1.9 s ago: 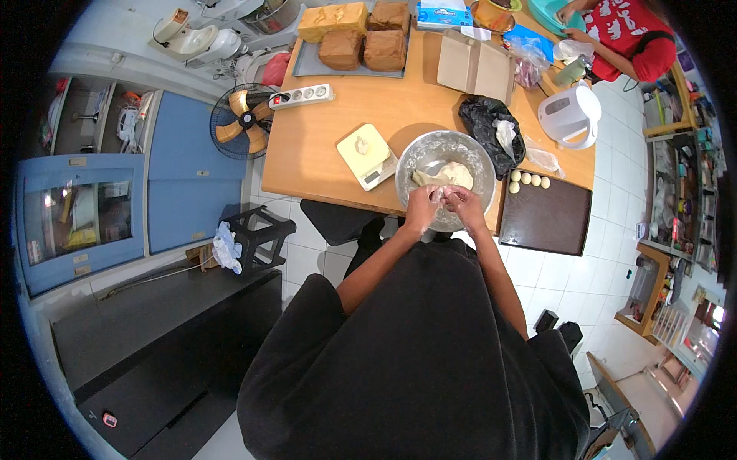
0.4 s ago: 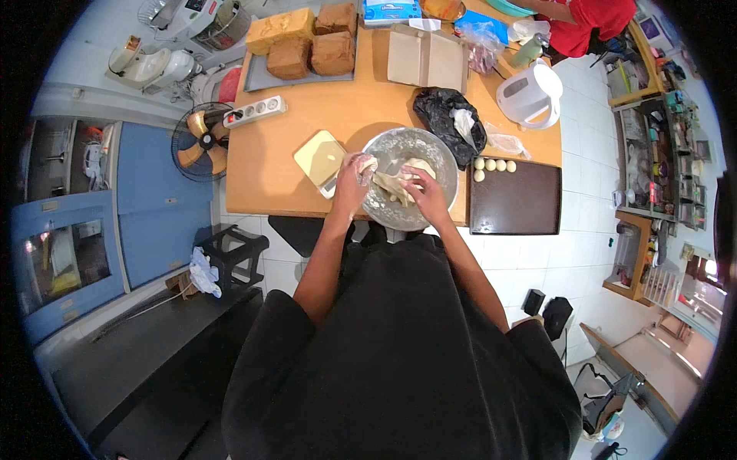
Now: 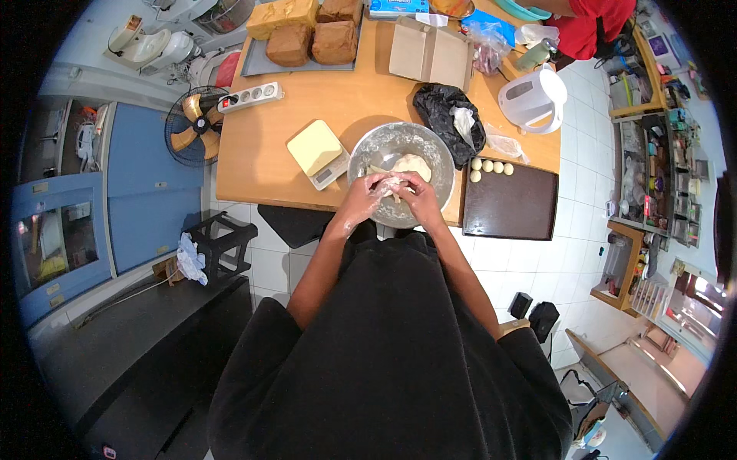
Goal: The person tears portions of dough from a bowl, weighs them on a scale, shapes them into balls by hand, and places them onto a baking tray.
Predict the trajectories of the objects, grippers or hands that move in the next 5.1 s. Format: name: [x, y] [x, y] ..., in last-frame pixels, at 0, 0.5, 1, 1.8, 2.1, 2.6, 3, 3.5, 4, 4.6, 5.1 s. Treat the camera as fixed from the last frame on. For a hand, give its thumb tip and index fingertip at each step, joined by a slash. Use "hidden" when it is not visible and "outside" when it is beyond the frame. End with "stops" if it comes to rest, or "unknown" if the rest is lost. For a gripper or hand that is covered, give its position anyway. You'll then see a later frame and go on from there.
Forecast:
small portion of dough: [390, 183] [389, 188] [366, 185] [366, 184] [331, 170] [310, 145] [310, 140] [306, 141] [312, 148] stops
left hand: [391, 187]/[392, 177] [388, 188]/[386, 186] [362, 178]/[365, 182] [366, 177]/[369, 182] [343, 167]/[340, 165] [315, 155]/[314, 142] [315, 147]/[317, 142] [308, 139]/[304, 133] [349, 174]/[348, 166] [382, 198]/[386, 189] [378, 196]/[374, 199]
right hand: [394, 188]/[393, 176] [403, 179]/[400, 179] [427, 166]/[413, 170] [424, 169]/[420, 168] [416, 175]/[412, 172] [415, 181]/[413, 177] [415, 186]/[415, 184] [414, 183]/[414, 180] [408, 187]/[408, 166] [418, 173]/[421, 165] [409, 179]/[414, 183]

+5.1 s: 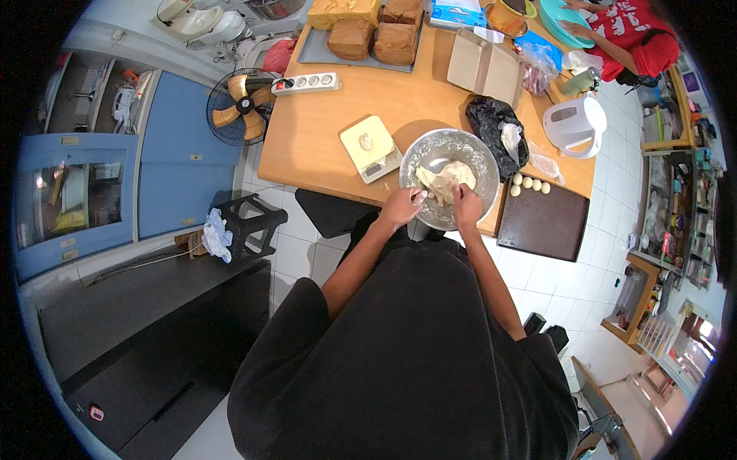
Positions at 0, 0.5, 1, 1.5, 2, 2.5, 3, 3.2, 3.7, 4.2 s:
small portion of dough: [366, 141] [366, 141] [367, 140] [370, 139] [445, 191] [465, 197] [474, 201] [474, 200] [471, 199] [459, 197]
left hand: [424, 197]/[420, 199] [378, 160]/[378, 159] [375, 151]/[367, 136] [374, 140]/[374, 132] [445, 187]/[445, 181] [434, 164]/[433, 162] [446, 178]/[440, 172] [444, 173]/[437, 170] [445, 177]/[443, 173] [444, 177]/[443, 172]
right hand: [455, 185]/[458, 190] [453, 192]/[454, 188] [449, 195]/[453, 198] [452, 196]/[453, 199] [458, 188]/[445, 184] [468, 195]/[460, 192] [478, 198]/[469, 196] [479, 198]/[470, 196] [476, 196]/[467, 196] [465, 195]/[457, 194]

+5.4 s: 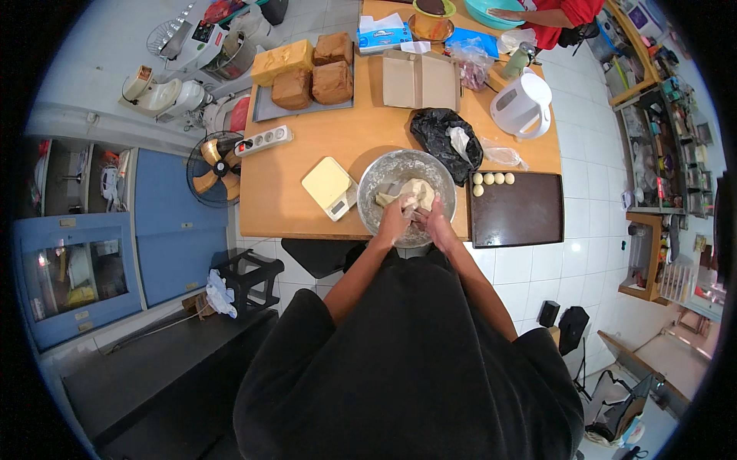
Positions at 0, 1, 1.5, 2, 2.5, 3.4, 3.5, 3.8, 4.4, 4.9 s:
small portion of dough: [410, 204] [322, 182] [323, 178] [323, 178] [323, 178] [323, 178] [323, 178] [322, 179] [319, 183] [397, 206]
left hand: [414, 208]/[411, 196] [322, 181]/[321, 178] [310, 178]/[312, 176] [310, 184]/[311, 181] [314, 186]/[314, 183] [320, 178]/[318, 171] [320, 178]/[318, 172] [324, 180]/[321, 174] [326, 184]/[323, 176] [394, 209]/[394, 200]
right hand: [434, 198]/[415, 200] [415, 208]/[413, 211] [412, 211]/[414, 217] [415, 208]/[414, 217] [415, 215]/[416, 223] [418, 218]/[419, 219] [418, 218]/[419, 219] [417, 216]/[420, 220] [421, 218]/[420, 224] [418, 203]/[410, 211]

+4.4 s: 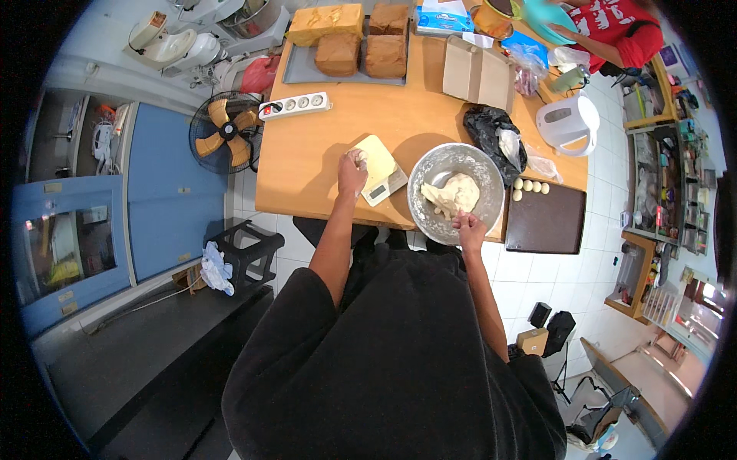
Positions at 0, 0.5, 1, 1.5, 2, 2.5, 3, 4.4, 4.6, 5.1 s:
small portion of dough: [360, 158] [449, 198] [445, 189] [447, 189] [450, 189] [452, 189] hidden [455, 206] [452, 201] [448, 196]
left hand: [365, 160]/[363, 151] [442, 200]/[443, 190] [434, 182]/[445, 183] [447, 175]/[454, 177] [449, 168]/[461, 173] [459, 191]/[453, 175] [451, 199]/[451, 183] [451, 190]/[469, 197] [443, 184]/[455, 194] [426, 173]/[440, 191]
right hand: [462, 212]/[458, 217] [461, 196]/[450, 203] [455, 192]/[442, 184] [452, 186]/[437, 186] [481, 178]/[459, 171] [472, 174]/[456, 171] [450, 208]/[444, 215] [452, 209]/[454, 200] [449, 207]/[459, 190] [452, 212]/[457, 197]

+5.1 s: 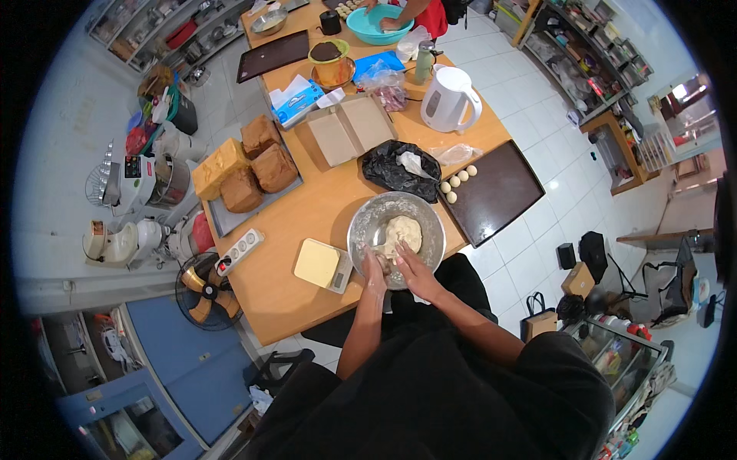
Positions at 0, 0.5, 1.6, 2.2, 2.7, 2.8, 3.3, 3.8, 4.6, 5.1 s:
small portion of dough: [389, 251] [409, 247] [405, 247] [408, 252] [392, 243] [390, 244] [389, 257] [388, 270] [409, 252] [398, 252]
left hand: [365, 243]/[387, 247] [379, 257]/[397, 259] [374, 238]/[386, 253] [390, 255]/[377, 238] [389, 243]/[394, 239] [386, 242]/[391, 239] [403, 255]/[396, 239] [358, 256]/[377, 249] [375, 251]/[389, 257] [401, 255]/[388, 242]
right hand: [400, 262]/[397, 246] [414, 243]/[410, 241] [409, 250]/[406, 238] [418, 241]/[410, 248] [404, 246]/[399, 233] [406, 246]/[401, 233] [412, 243]/[404, 238] [381, 273]/[380, 262] [415, 243]/[408, 246] [401, 249]/[395, 249]

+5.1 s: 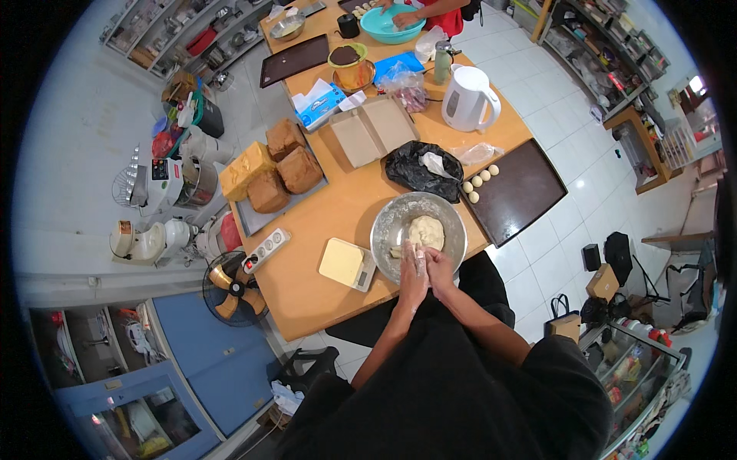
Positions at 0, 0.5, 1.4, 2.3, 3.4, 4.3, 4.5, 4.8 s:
small portion of dough: [419, 252] [408, 251] [372, 245] [390, 254] [425, 232] [396, 244] stops
left hand: [421, 254]/[410, 242] [390, 239]/[397, 243] [371, 235]/[378, 234] [379, 245]/[389, 235] [376, 244]/[400, 239] [380, 239]/[403, 231] [390, 242]/[402, 234] [389, 242]/[393, 231]
right hand: [422, 248]/[417, 249] [424, 242]/[404, 245] [425, 238]/[406, 235] [410, 246]/[406, 251] [423, 234]/[420, 231] [407, 251]/[398, 234] [403, 257]/[395, 240] [400, 261]/[396, 238]

